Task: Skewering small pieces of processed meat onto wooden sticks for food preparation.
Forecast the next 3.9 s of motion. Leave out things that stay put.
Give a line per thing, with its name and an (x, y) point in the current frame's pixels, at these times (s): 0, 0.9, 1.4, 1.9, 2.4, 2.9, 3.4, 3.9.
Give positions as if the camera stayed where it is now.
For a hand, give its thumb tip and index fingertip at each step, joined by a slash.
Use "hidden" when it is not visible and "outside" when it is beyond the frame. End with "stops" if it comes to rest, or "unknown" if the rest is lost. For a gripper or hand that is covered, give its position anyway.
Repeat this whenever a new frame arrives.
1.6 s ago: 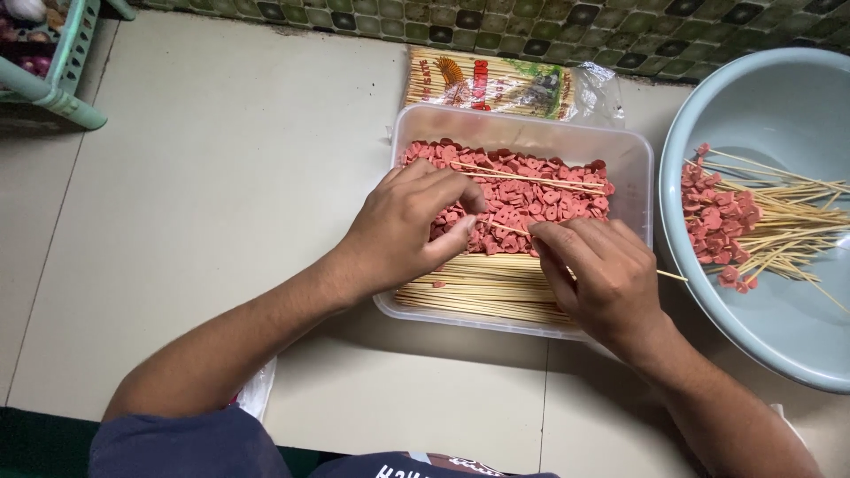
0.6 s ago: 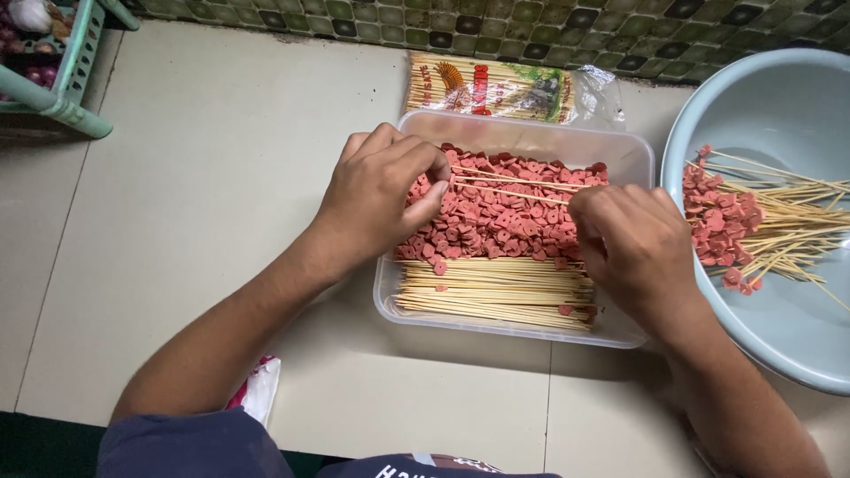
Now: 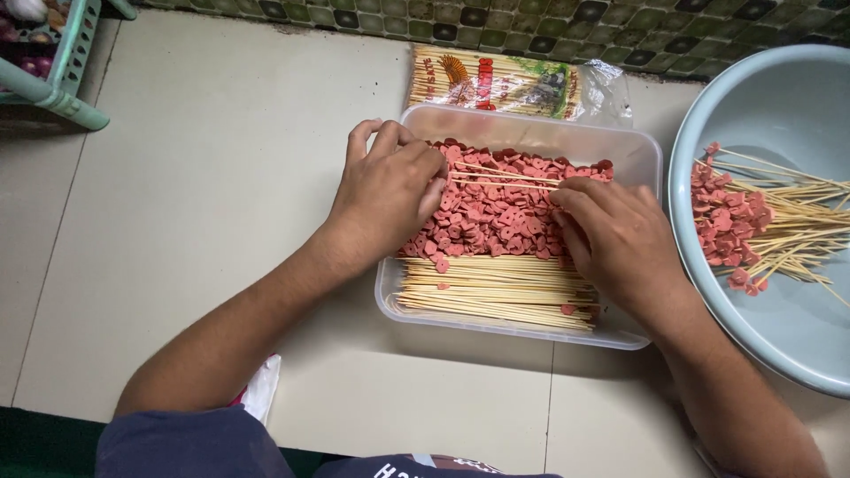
left hand: (437, 179)/(434, 175) (434, 178)/(428, 174) (477, 222)/(478, 207) (479, 278)/(476, 258) (463, 281)/(467, 257) (455, 280)/(463, 252) (451, 262)/(457, 252) (448, 261)/(454, 251)
right hand: (563, 220)/(553, 199) (549, 226)/(540, 197) (562, 230)/(555, 198) (522, 267)/(513, 261) (525, 283)/(515, 271) (522, 289)/(512, 271) (526, 289)/(520, 276) (526, 289)/(522, 277)

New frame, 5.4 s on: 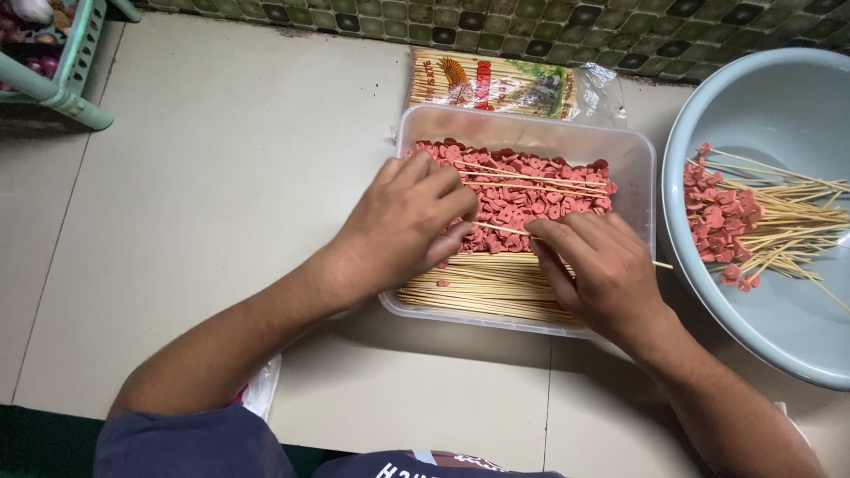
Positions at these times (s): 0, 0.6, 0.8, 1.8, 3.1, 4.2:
left hand: (462, 223)/(462, 208) (453, 220)/(470, 203) (455, 224)/(464, 210) (468, 223)/(483, 202) (478, 231)/(490, 208) (466, 199)/(464, 193)

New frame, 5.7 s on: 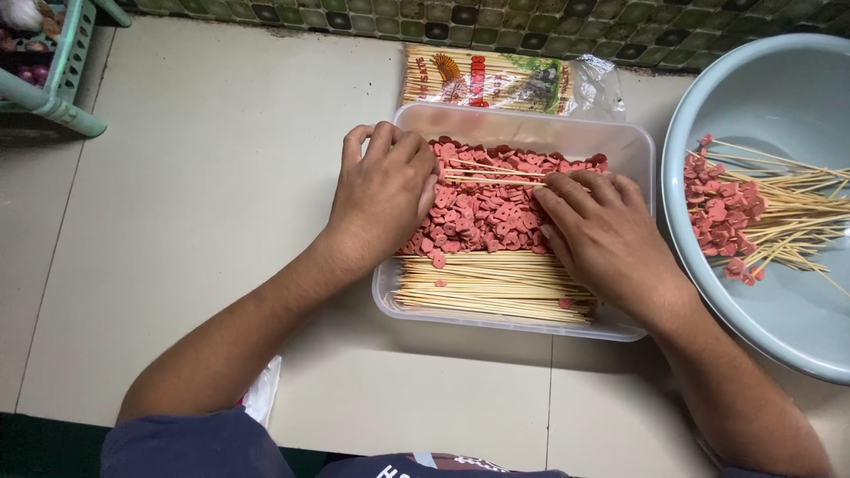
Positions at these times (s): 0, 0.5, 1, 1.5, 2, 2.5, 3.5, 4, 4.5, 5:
wooden skewer: hidden hidden hidden hidden hidden hidden (550, 240) (538, 233) (570, 245) (577, 242)
left hand: (431, 174)/(423, 162) (433, 173)/(421, 164) (440, 180)/(445, 159) (478, 255)/(483, 230) (460, 286)/(463, 261) (452, 264)/(454, 258) (461, 236)/(458, 204) (433, 218)/(430, 202) (462, 237)/(456, 228) (435, 238)/(444, 230)
right hand: (543, 229)/(541, 188) (544, 230)/(543, 184) (549, 227)/(541, 191) (526, 255)/(515, 226) (517, 282)/(508, 265) (519, 287)/(509, 268) (538, 238)/(529, 232) (534, 232)/(530, 226) (528, 239)/(523, 235) (533, 234)/(530, 227)

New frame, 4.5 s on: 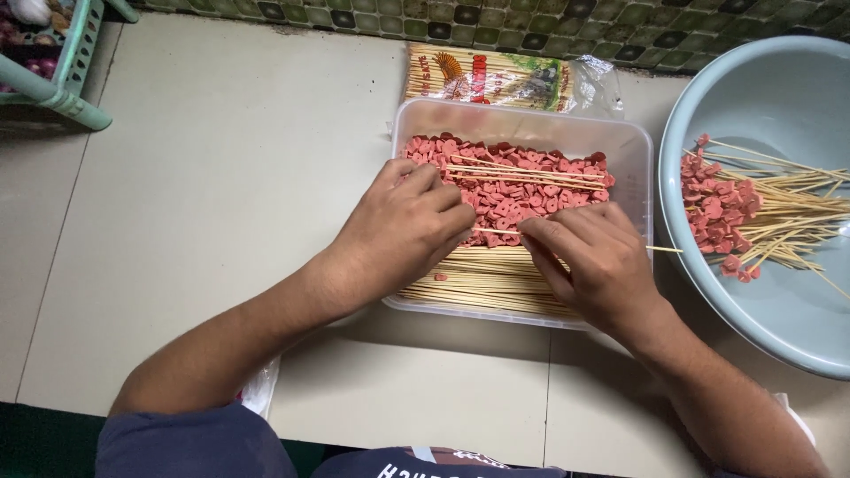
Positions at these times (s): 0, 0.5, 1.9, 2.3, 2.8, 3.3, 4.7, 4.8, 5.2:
wooden skewer: (574, 239) (581, 236) (568, 241) (570, 243) (574, 243) (565, 233) (526, 190) stops
left hand: (465, 230)/(459, 221) (438, 232)/(447, 224) (463, 211)/(461, 201) (465, 210)/(465, 200) (469, 216)/(473, 205) (460, 213)/(460, 201) (434, 181)/(429, 178) stops
right hand: (531, 233)/(526, 228) (536, 228)/(534, 221) (536, 228)/(527, 216) (537, 229)/(526, 217) (539, 230)/(530, 218) (540, 223)/(533, 214) (554, 232)/(538, 208) (553, 231)/(537, 204) (549, 233)/(531, 203)

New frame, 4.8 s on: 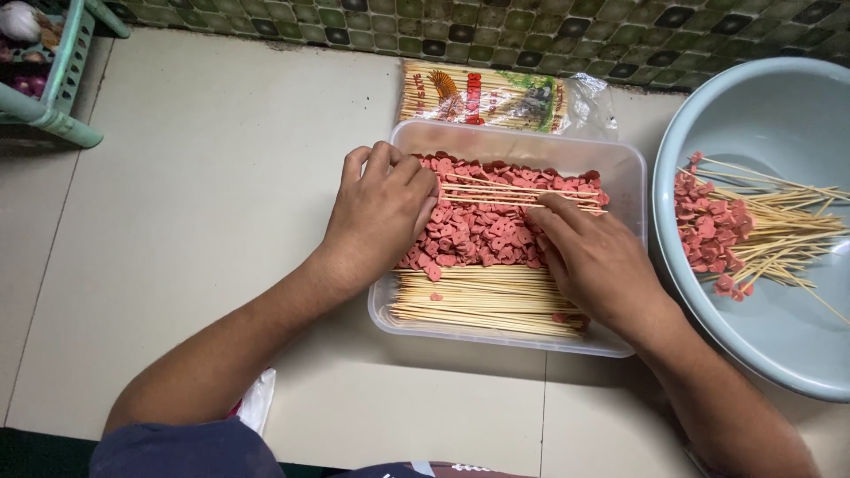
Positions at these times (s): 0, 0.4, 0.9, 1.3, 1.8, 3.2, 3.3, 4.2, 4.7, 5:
left hand: (429, 196)/(425, 192) (429, 194)/(426, 188) (430, 191)/(425, 187) (437, 188)/(433, 179) (473, 275)/(470, 257) (451, 292)/(451, 272) (450, 289)/(449, 271) (450, 277)/(449, 263) (451, 235)/(450, 214) (439, 225)/(437, 211)
right hand: (547, 244)/(532, 218) (543, 246)/(526, 216) (535, 250)/(526, 212) (534, 243)/(526, 221) (525, 266)/(517, 259) (528, 292)/(521, 287) (528, 293)/(520, 286) (521, 296)/(518, 282) (539, 240)/(534, 234) (542, 241)/(538, 233)

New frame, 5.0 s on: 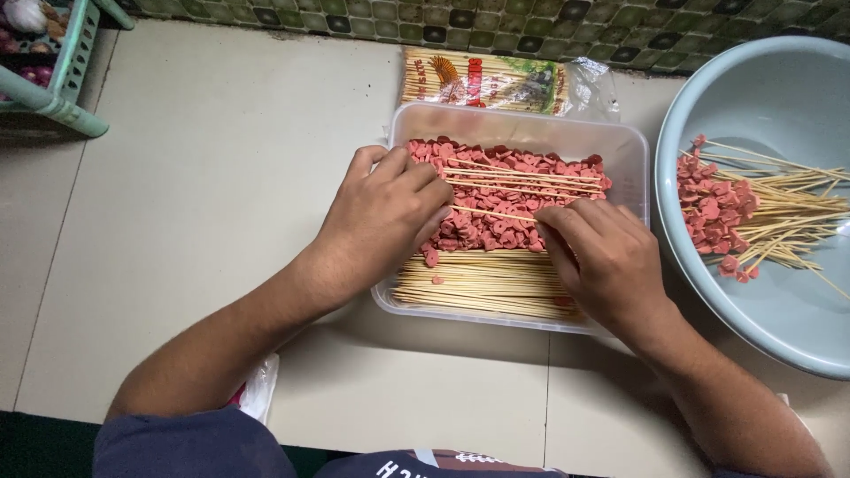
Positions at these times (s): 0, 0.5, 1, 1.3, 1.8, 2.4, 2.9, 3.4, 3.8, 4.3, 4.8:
wooden skewer: (545, 222) (571, 249) (582, 241) (579, 240) (581, 240) (584, 239) (581, 240) (582, 237) (579, 207) (552, 180) (530, 177)
left hand: (442, 209)/(440, 195) (469, 231)/(464, 217) (447, 235)/(458, 212) (447, 225)/(458, 208) (459, 213)/(460, 202) (465, 226)/(467, 212) (468, 224)/(470, 210) (471, 209)/(468, 200) (464, 199)/(460, 196) (449, 176)/(443, 170) (430, 169)/(424, 162)
right hand: (546, 225)/(542, 217) (530, 240)/(516, 235) (543, 233)/(529, 220) (538, 233)/(526, 220) (541, 231)/(531, 221) (543, 232)/(532, 220) (538, 231)/(528, 223) (540, 223)/(528, 213) (559, 213)/(547, 197) (565, 202)/(549, 184) (552, 217)/(536, 183)

